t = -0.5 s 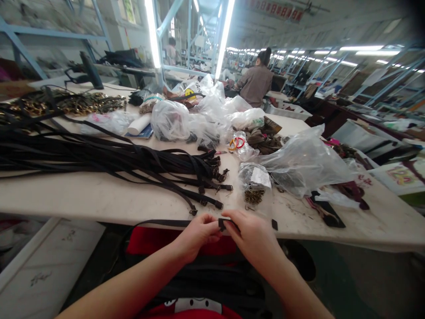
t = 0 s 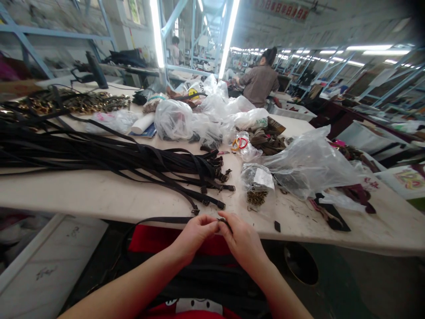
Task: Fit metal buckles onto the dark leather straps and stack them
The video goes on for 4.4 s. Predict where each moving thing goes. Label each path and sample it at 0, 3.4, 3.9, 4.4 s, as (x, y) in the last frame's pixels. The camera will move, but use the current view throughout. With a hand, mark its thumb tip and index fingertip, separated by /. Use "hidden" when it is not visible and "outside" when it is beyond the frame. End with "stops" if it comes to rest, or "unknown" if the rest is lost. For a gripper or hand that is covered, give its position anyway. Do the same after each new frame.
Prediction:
dark leather strap: hidden (222, 173) (212, 225) (204, 260)
left hand: (224, 225)/(219, 225) (127, 246)/(127, 240) unknown

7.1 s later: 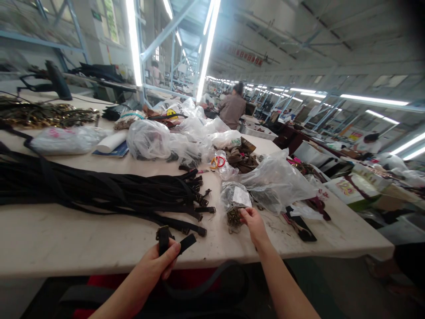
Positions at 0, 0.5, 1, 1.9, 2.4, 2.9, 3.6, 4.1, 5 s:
dark leather strap: (203, 287) (204, 291) (206, 292) (125, 261) (120, 267) (121, 267) (123, 260) (123, 263) (129, 259)
brass snap buckle: hidden hidden (242, 215) (210, 229) (207, 232) (208, 237) (206, 238) (204, 235) (204, 243)
left hand: (183, 241)/(175, 255) (186, 241)/(182, 254) (193, 239)/(185, 255) (210, 225)/(207, 225) (205, 230)/(201, 235) (206, 233)/(206, 235) (203, 233)/(203, 235) (204, 237)/(201, 239) (203, 235)/(200, 241)
right hand: (241, 209)/(243, 212) (242, 209)/(244, 212) (245, 206)/(247, 207) (211, 223)/(208, 222) (212, 231)/(212, 228) (211, 234)/(211, 232) (207, 231)/(206, 229) (206, 232)/(203, 231) (206, 238)/(205, 238)

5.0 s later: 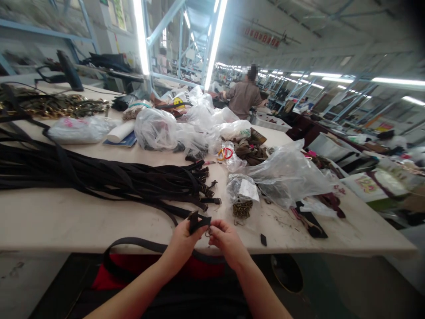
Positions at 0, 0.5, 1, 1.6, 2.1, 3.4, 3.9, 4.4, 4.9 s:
dark leather strap: (136, 241) (131, 245) (120, 252) (112, 266) (135, 251) (127, 248) (134, 236) (129, 241) (129, 242)
brass snap buckle: (209, 232) (209, 225) (209, 223) (202, 233) hidden hidden hidden hidden hidden
left hand: (208, 225)/(204, 230) (209, 223)/(206, 225) (196, 215)/(201, 222) (202, 225)/(200, 231) (210, 224)/(211, 216) (208, 248)/(200, 245) (203, 249)/(199, 251) (204, 250)/(199, 254) (204, 252)/(202, 252)
right hand: (210, 228)/(209, 228) (229, 218)/(228, 211) (215, 221)/(210, 221) (206, 231)/(202, 219) (240, 218)/(230, 221) (217, 253)/(204, 245) (209, 249)/(201, 239) (213, 249)/(206, 237) (210, 247)/(202, 237)

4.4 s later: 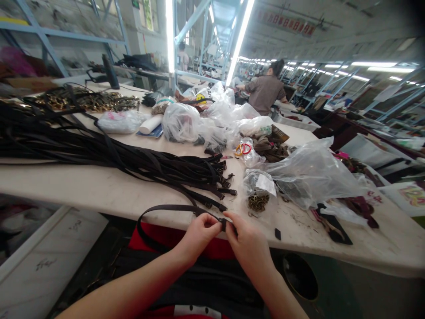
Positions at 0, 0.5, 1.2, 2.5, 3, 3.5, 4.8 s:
dark leather strap: (163, 207) (162, 208) (161, 208) (175, 312) hidden hidden hidden
dark leather strap: hidden hidden hidden hidden (164, 186) (172, 172) (200, 175)
left hand: (222, 225)/(218, 227) (222, 225)/(220, 226) (220, 223)/(217, 224) (83, 302)/outside (138, 189)/(134, 192) (169, 163)/(174, 163) (158, 168)/(176, 165)
right hand: (230, 224)/(224, 214) (227, 223)/(220, 215) (222, 221)/(218, 213) outside unknown

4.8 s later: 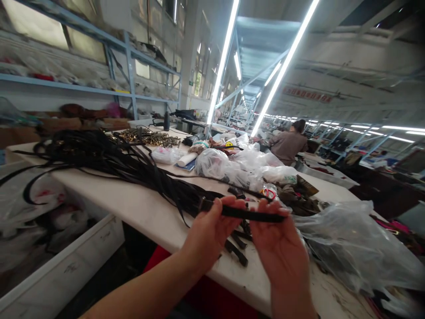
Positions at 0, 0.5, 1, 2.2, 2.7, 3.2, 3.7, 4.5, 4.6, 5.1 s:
dark leather strap: (242, 214) (237, 256) (231, 300) (240, 269) (235, 282) (231, 289) (228, 288) (187, 244) (187, 242) (191, 234)
brass snap buckle: hidden hidden hidden hidden hidden (256, 250) (254, 248) (247, 258) (255, 265) (256, 271)

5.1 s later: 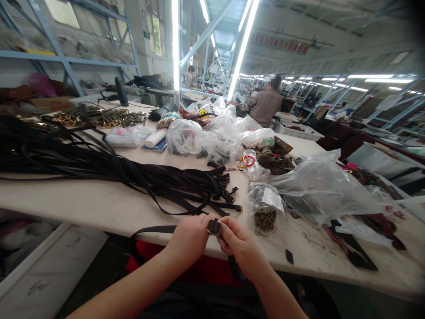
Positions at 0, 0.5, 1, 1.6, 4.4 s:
dark leather strap: (154, 229) (153, 237) (157, 240) (158, 231) hidden
brass snap buckle: (230, 254) (230, 263) hidden hidden hidden
left hand: (210, 228)/(216, 228) (217, 235)/(211, 237) (222, 246)/(214, 244) (219, 239)/(214, 233) (170, 176)/(173, 181)
right hand: (221, 221)/(217, 229) (223, 231)/(220, 233) (244, 253)/(238, 249) (213, 247)/(214, 231) unknown

